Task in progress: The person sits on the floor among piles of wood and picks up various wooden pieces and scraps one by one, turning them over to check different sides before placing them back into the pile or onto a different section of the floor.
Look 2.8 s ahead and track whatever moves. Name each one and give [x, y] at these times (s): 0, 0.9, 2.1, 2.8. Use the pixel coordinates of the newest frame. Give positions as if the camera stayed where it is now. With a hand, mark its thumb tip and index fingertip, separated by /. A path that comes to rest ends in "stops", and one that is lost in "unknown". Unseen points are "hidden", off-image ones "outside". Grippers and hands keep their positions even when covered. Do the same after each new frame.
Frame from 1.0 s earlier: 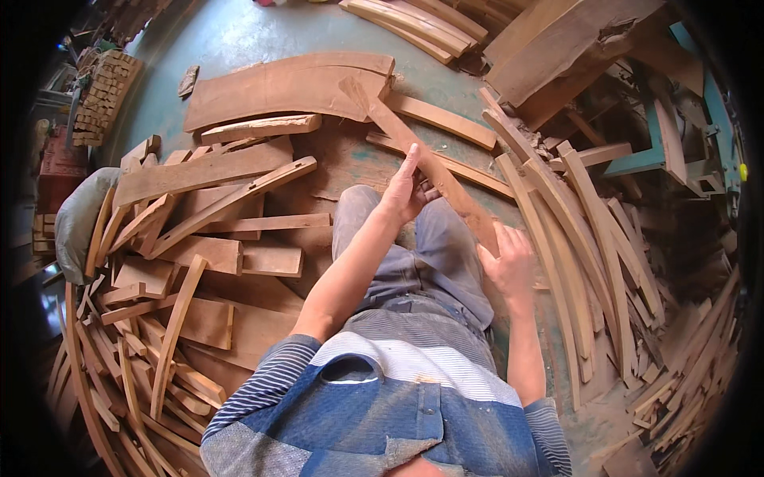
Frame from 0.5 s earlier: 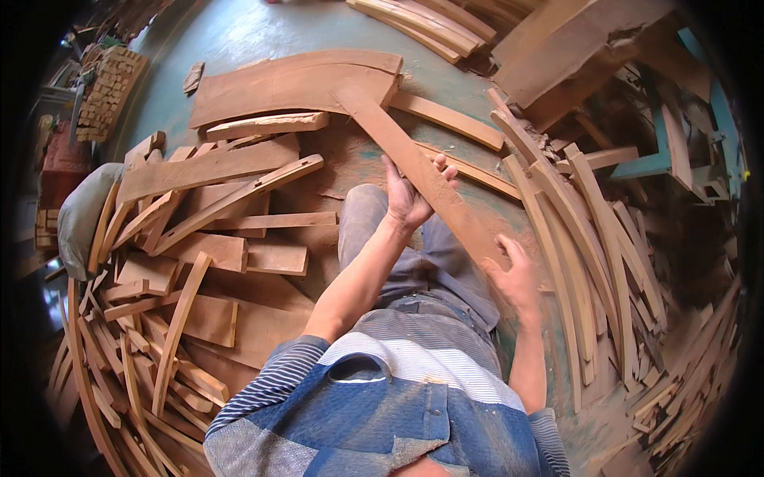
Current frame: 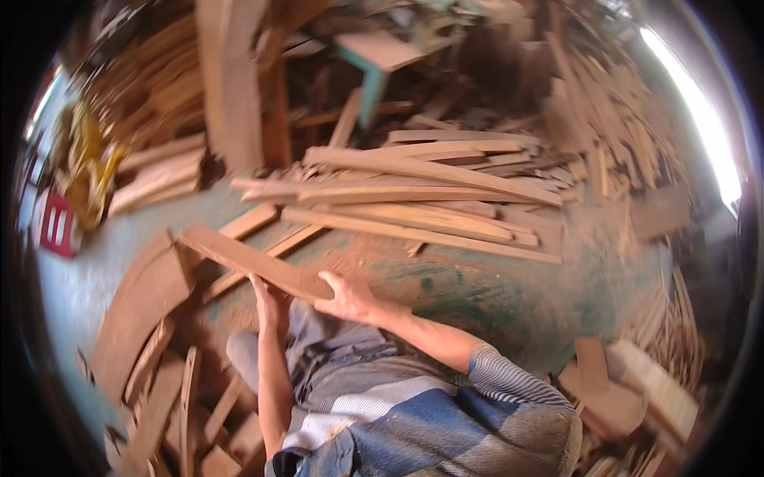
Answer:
curved wooden rail with mortise holes: [187, 411] [187, 411] [164, 436] [186, 448]
left hand: [249, 275]/[275, 264] [247, 407]/[245, 408] [184, 419]/[192, 422] [218, 420]/[214, 409]
right hand: [317, 303]/[321, 272] [476, 118]/[487, 97] [304, 297]/[298, 293] [239, 357]/[216, 342]

